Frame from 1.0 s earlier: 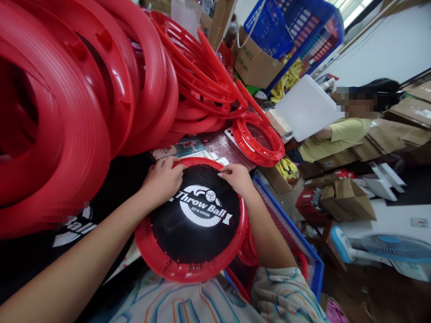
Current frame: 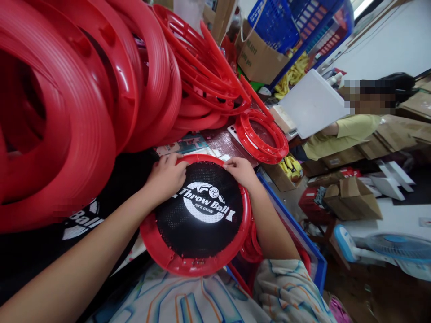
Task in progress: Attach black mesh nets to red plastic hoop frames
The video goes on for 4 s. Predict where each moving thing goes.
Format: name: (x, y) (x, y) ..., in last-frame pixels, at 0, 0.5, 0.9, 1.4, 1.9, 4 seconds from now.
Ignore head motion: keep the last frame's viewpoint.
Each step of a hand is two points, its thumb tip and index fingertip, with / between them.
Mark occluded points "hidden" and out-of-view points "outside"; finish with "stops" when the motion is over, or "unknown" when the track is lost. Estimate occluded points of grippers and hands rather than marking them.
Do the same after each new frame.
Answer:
red hoop with black Throw Ball mesh net: (196, 214) (195, 214) (194, 214) (194, 216) (196, 215) outside
right hand: (223, 162)/(225, 166) (228, 172)/(231, 176) (228, 169)/(230, 170) (223, 167)/(222, 168) (221, 164)/(223, 165) unknown

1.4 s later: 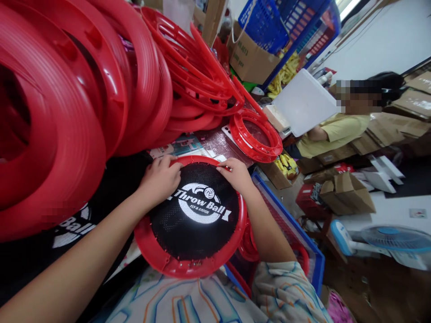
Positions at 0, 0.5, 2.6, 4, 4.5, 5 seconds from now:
red hoop with black Throw Ball mesh net: (191, 216) (192, 216) outside hidden hidden hidden

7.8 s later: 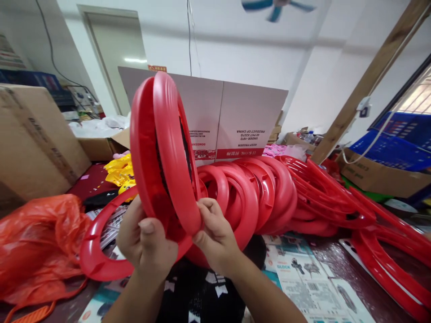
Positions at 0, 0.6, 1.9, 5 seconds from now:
red hoop with black Throw Ball mesh net: (156, 161) (165, 170) (167, 171) hidden
red ribbed plastic cover ring: (178, 154) (188, 155) (180, 168) hidden
left hand: (148, 212)/(168, 200) (163, 211)/(181, 204) (178, 208)/(179, 198) unknown
right hand: (190, 240)/(189, 197) (194, 232)/(193, 195) (195, 235)/(188, 195) unknown

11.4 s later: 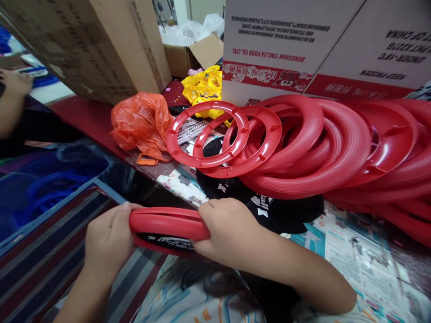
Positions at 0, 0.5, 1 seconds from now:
red hoop with black Throw Ball mesh net: (168, 235) (171, 243) (165, 247)
red ribbed plastic cover ring: (168, 216) (173, 230) (166, 233)
left hand: (125, 205)/(144, 209) (147, 214)/(149, 232) (130, 224)/(144, 229)
right hand: (196, 234)/(200, 220) (184, 249)/(190, 232) (155, 270)/(179, 246)

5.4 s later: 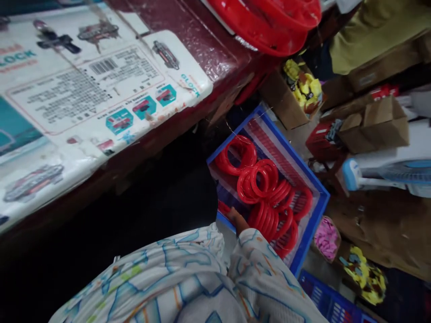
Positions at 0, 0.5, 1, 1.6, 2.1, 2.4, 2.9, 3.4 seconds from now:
red hoop frame with thin wire: hidden (231, 213) (304, 233) hidden hidden hidden hidden hidden

